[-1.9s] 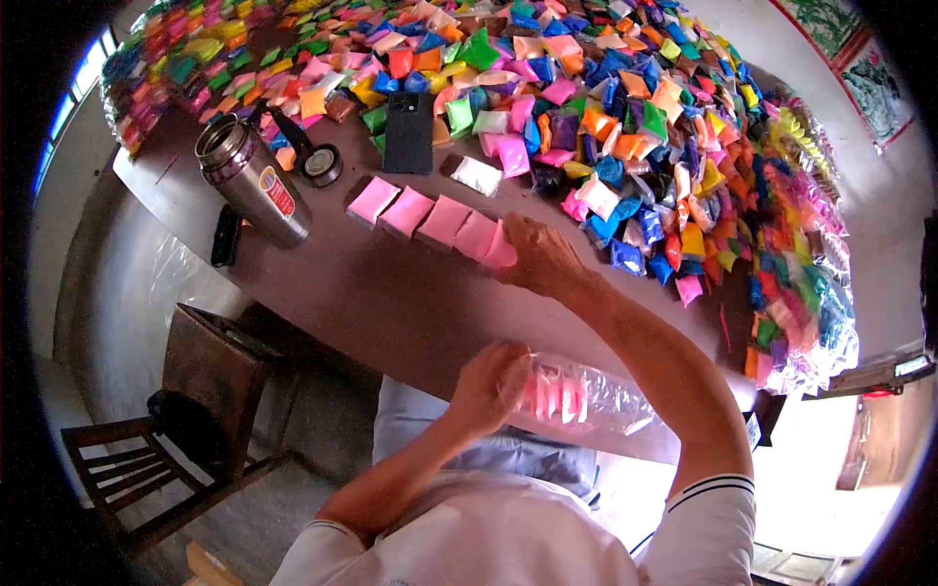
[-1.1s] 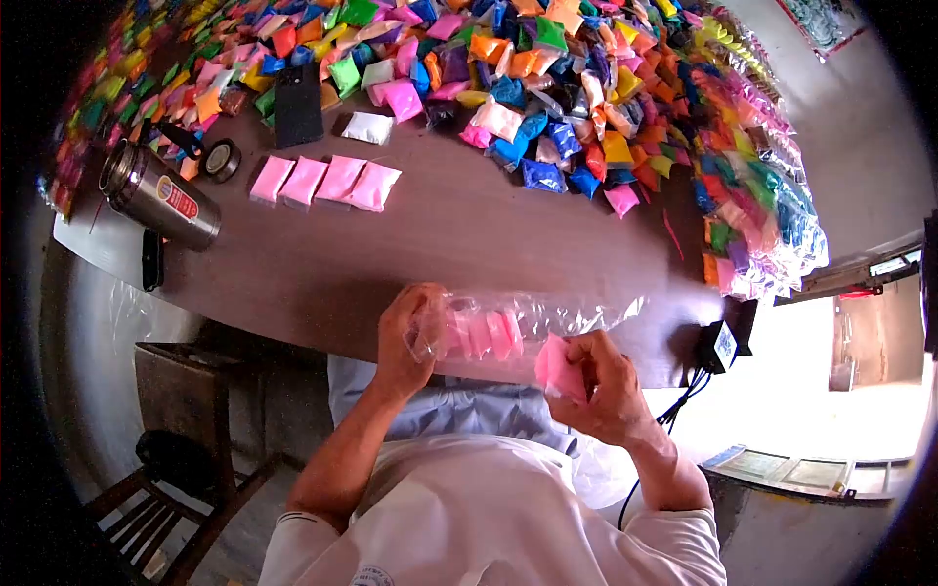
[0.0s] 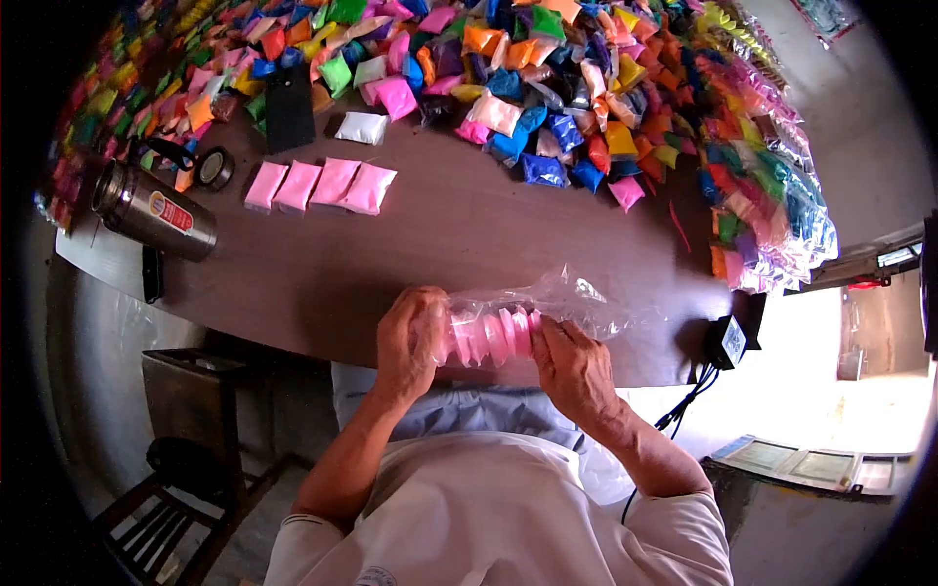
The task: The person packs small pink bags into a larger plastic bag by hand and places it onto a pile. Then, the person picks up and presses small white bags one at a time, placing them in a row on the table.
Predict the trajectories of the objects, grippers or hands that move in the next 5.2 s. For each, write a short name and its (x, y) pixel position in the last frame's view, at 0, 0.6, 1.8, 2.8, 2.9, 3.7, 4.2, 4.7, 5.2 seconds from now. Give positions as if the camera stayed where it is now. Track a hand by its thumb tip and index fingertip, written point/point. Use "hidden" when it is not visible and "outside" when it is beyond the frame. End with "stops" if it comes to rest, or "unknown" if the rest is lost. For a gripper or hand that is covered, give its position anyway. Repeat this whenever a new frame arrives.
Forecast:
pair of small pink packets: (352, 185) (352, 185) (352, 185) (352, 185) (348, 183) (420, 170) (585, 344) (564, 330) (557, 331)
left hand: (438, 307)/(442, 303) (440, 317)/(436, 309) (443, 313)/(437, 308) (432, 310)/(435, 321) (433, 309)/(437, 316) (440, 318)/(441, 308) stops
right hand: (541, 336)/(541, 328) (814, 385)/(827, 377) (756, 355)/(757, 347) (369, 202)/(368, 170) (370, 192)/(368, 159) (393, 209)/(419, 166) (576, 368)/(602, 339) (562, 338)/(580, 331) (568, 330)/(573, 331)

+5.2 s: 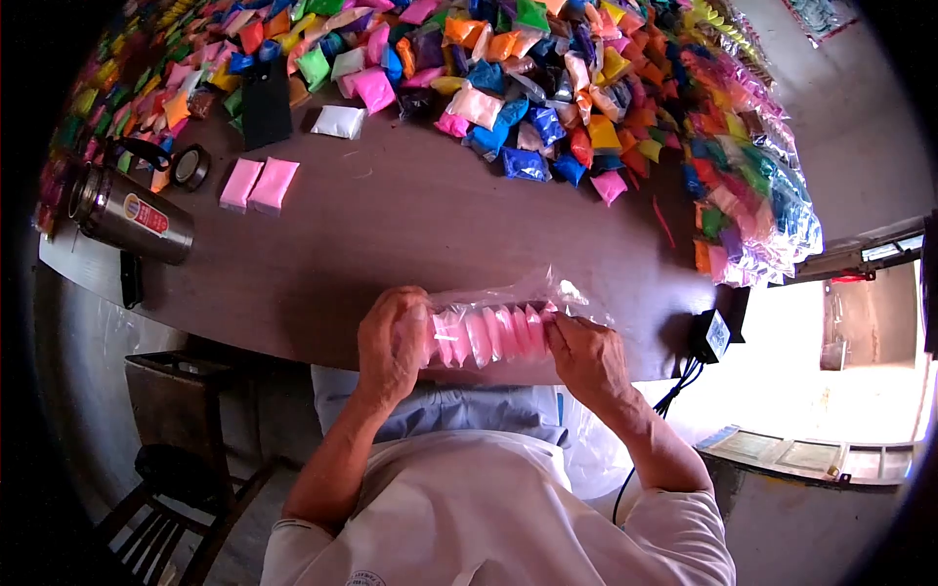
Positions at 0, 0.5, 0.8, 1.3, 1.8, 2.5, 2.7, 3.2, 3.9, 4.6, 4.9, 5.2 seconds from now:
clear plastic bag of pink packets: (495, 328) (497, 335) (498, 335) (459, 341) (439, 360) (503, 334) (504, 333) (505, 329) (518, 333) (497, 317) (493, 312) (489, 312)
pair of small pink packets: (258, 183) (258, 183) (258, 183) (255, 188) (234, 193) (609, 427) (595, 376) (580, 327) (586, 331) (569, 323) (568, 318) (562, 317)
left hand: (419, 309)/(422, 307) (424, 320)/(419, 306) (426, 312)/(421, 301) (420, 321)/(416, 296) (421, 322)/(418, 302) (417, 313)/(423, 307) (418, 311)/(423, 308) (419, 307)/(423, 308) (416, 307)/(424, 305) (413, 277)/(417, 297) (399, 260)/(405, 282) (397, 262)/(405, 276)
right hand: (550, 327)/(556, 329) (576, 255)/(570, 237) (299, 209)/(313, 191) (274, 213)/(271, 175) (231, 209)/(236, 176) (625, 438)/(601, 394) (599, 400)/(597, 360) (578, 335)/(593, 311) (610, 342)/(610, 338) (581, 331)/(586, 303) (588, 372)/(587, 296) (566, 358)/(579, 290)

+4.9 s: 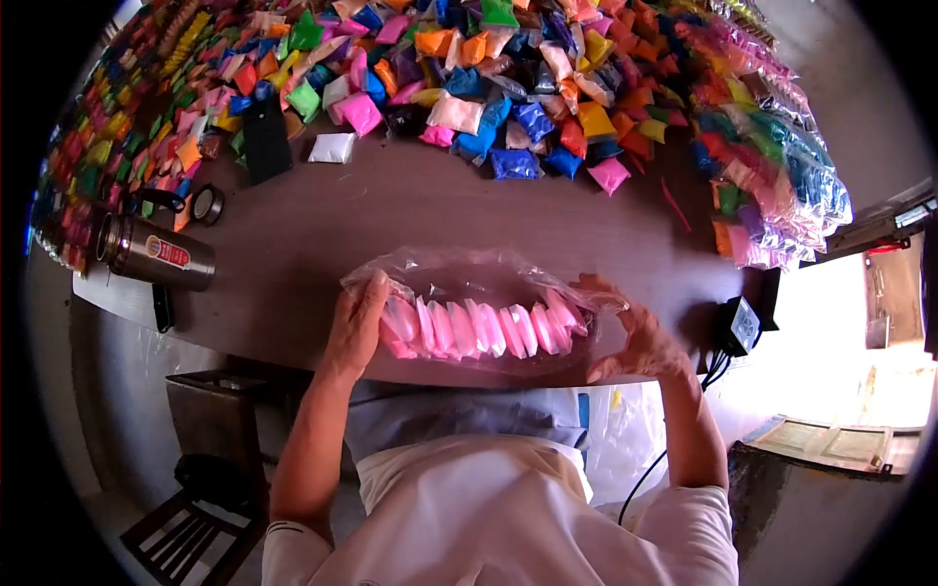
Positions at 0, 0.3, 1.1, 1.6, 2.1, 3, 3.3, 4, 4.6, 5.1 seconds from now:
clear plastic bag of pink packets: (478, 316) (478, 317) (476, 323) (482, 322) (472, 311) (465, 296) (473, 297) (462, 297) (454, 299) (462, 311)
pair of small pink packets: (558, 318) (557, 317) (555, 314) (570, 321) (554, 307) (557, 299) (564, 299) hidden hidden hidden
left hand: (383, 273)/(395, 293) (381, 275)/(397, 288) (373, 281)/(393, 301) (373, 285)/(391, 303) (370, 278)/(392, 300) (344, 260)/(363, 274) (347, 274)/(362, 282) (359, 279)/(364, 277) stops
right hand: (584, 374)/(580, 293) (568, 360)/(574, 287) (574, 321)/(578, 316) (624, 350)/(626, 331) (559, 328)/(564, 293) (566, 306)/(581, 270) (560, 313)/(584, 250) (490, 346)/(498, 266) (425, 343)/(429, 280) (466, 284)/(471, 257)

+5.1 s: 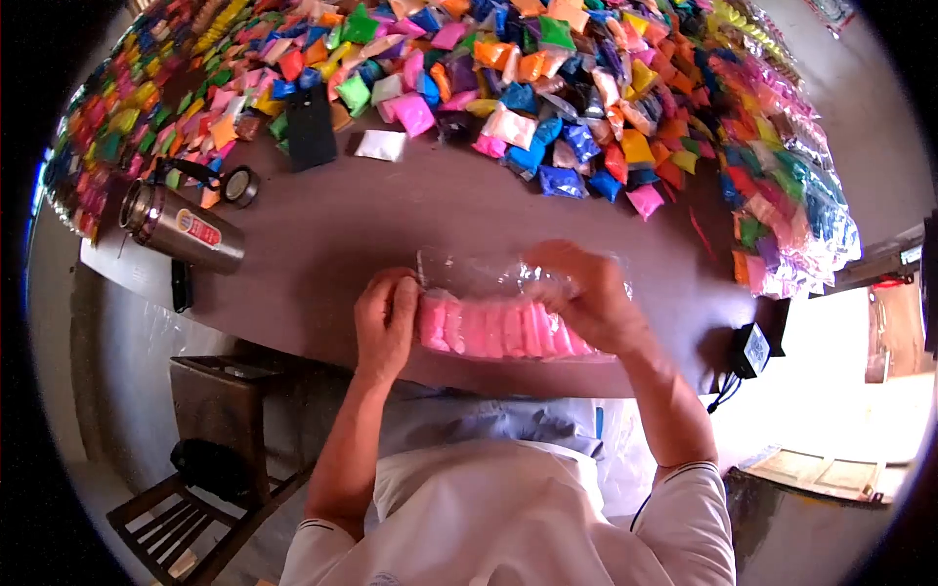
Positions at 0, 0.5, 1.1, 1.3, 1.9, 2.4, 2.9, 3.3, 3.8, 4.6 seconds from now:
clear plastic bag of pink packets: (510, 318) (528, 316) (536, 315) (540, 318) (527, 319) (526, 317) (530, 325) (533, 327) (534, 324) (525, 318)
left hand: (410, 281)/(411, 278) (397, 287)/(402, 286) (518, 301)/(502, 303) (514, 297)/(497, 300) (517, 308)/(497, 314) (526, 323)/(503, 312) (525, 324)/(502, 313) (516, 320)/(508, 315) (516, 318)/(505, 318) (517, 326)/(504, 320)
right hand: (528, 293)/(531, 267) (613, 341)/(622, 293) (591, 337)/(600, 305) (597, 335)/(604, 298) (536, 340)/(548, 295) (535, 327)/(532, 310) (545, 331)/(538, 303) (548, 314)/(555, 310) (578, 322)/(583, 302) (537, 336)/(538, 320)

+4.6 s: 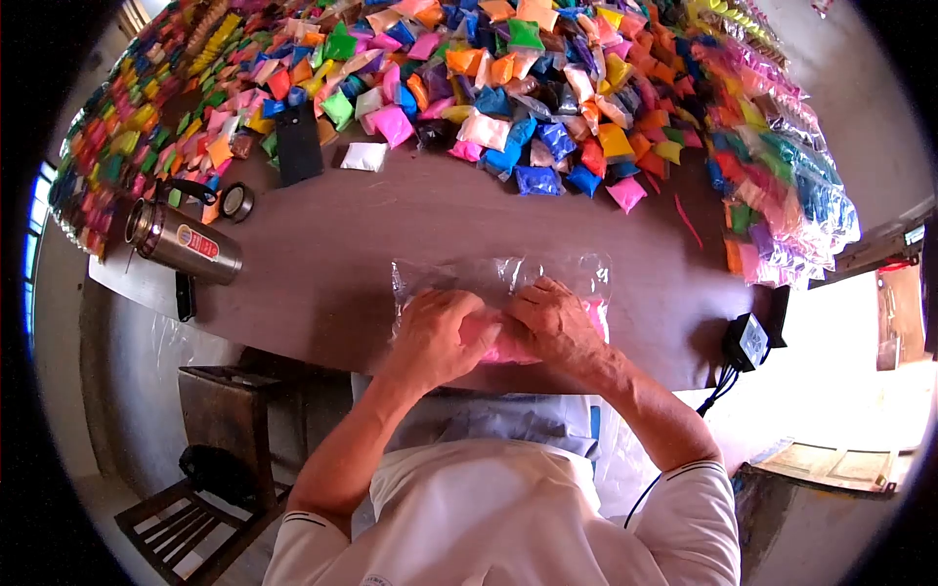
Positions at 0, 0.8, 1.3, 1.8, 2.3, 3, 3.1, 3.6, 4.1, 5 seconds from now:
clear plastic bag of pink packets: (500, 315) (505, 331) (506, 332) (506, 334) (506, 338) (483, 328) (480, 328) (474, 326) (476, 325) (502, 327)
left hand: (490, 323)/(478, 318) (497, 335)/(480, 332) (496, 335)/(480, 333) (494, 333)/(480, 332) (491, 329)/(483, 322) (456, 315)/(452, 309) (436, 307)/(432, 304) (387, 281)/(398, 295) (387, 279)/(394, 297) (384, 307)/(384, 301)
right hand: (513, 332)/(513, 317) (527, 259)/(531, 255) (489, 260)/(493, 253) (480, 272)/(481, 264) (504, 312)/(507, 303) (508, 326)/(503, 313) (507, 332)/(498, 315) (498, 342)/(478, 317) (501, 340)/(475, 316) (606, 329)/(624, 335)

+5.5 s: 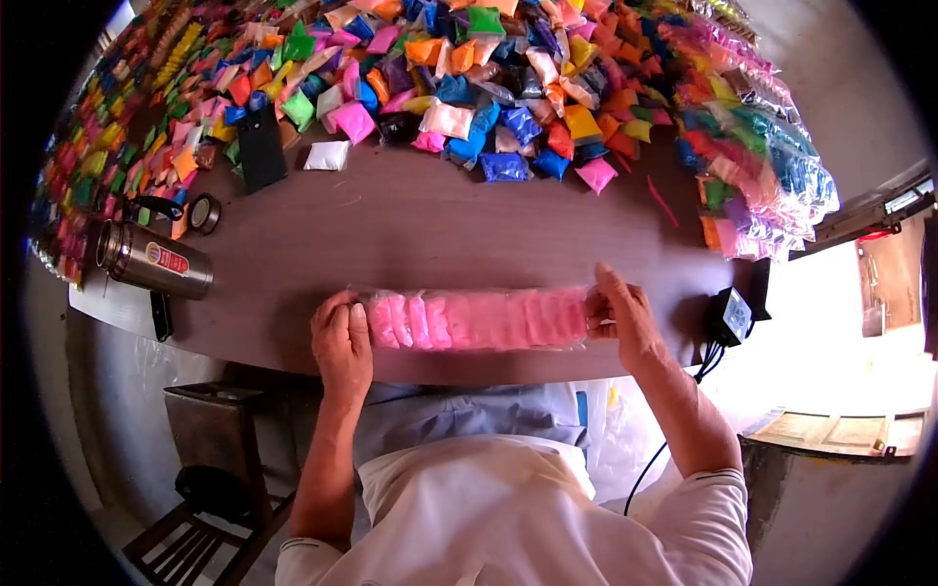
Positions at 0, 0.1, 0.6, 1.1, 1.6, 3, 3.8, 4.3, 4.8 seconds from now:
clear plastic bag of pink packets: (478, 319) (475, 318) (475, 318) (479, 318) (462, 317) (601, 192) (760, 64) (741, 32) (727, 25)
left hand: (357, 307)/(355, 305) (356, 307)/(355, 305) (359, 311)/(357, 309) (360, 310)/(358, 308) (361, 310)/(357, 307) (362, 308)/(359, 312) (372, 275)/(364, 301) (370, 294)/(359, 301) (361, 314)/(355, 299)
right hand: (599, 271)/(584, 301) (588, 284)/(580, 304) (576, 307)/(579, 305) (609, 300)/(616, 285) (494, 355)/(492, 317) (612, 176)/(606, 191) (788, 73)/(783, 73) (755, 38)/(755, 48) (733, 36)/(732, 41)

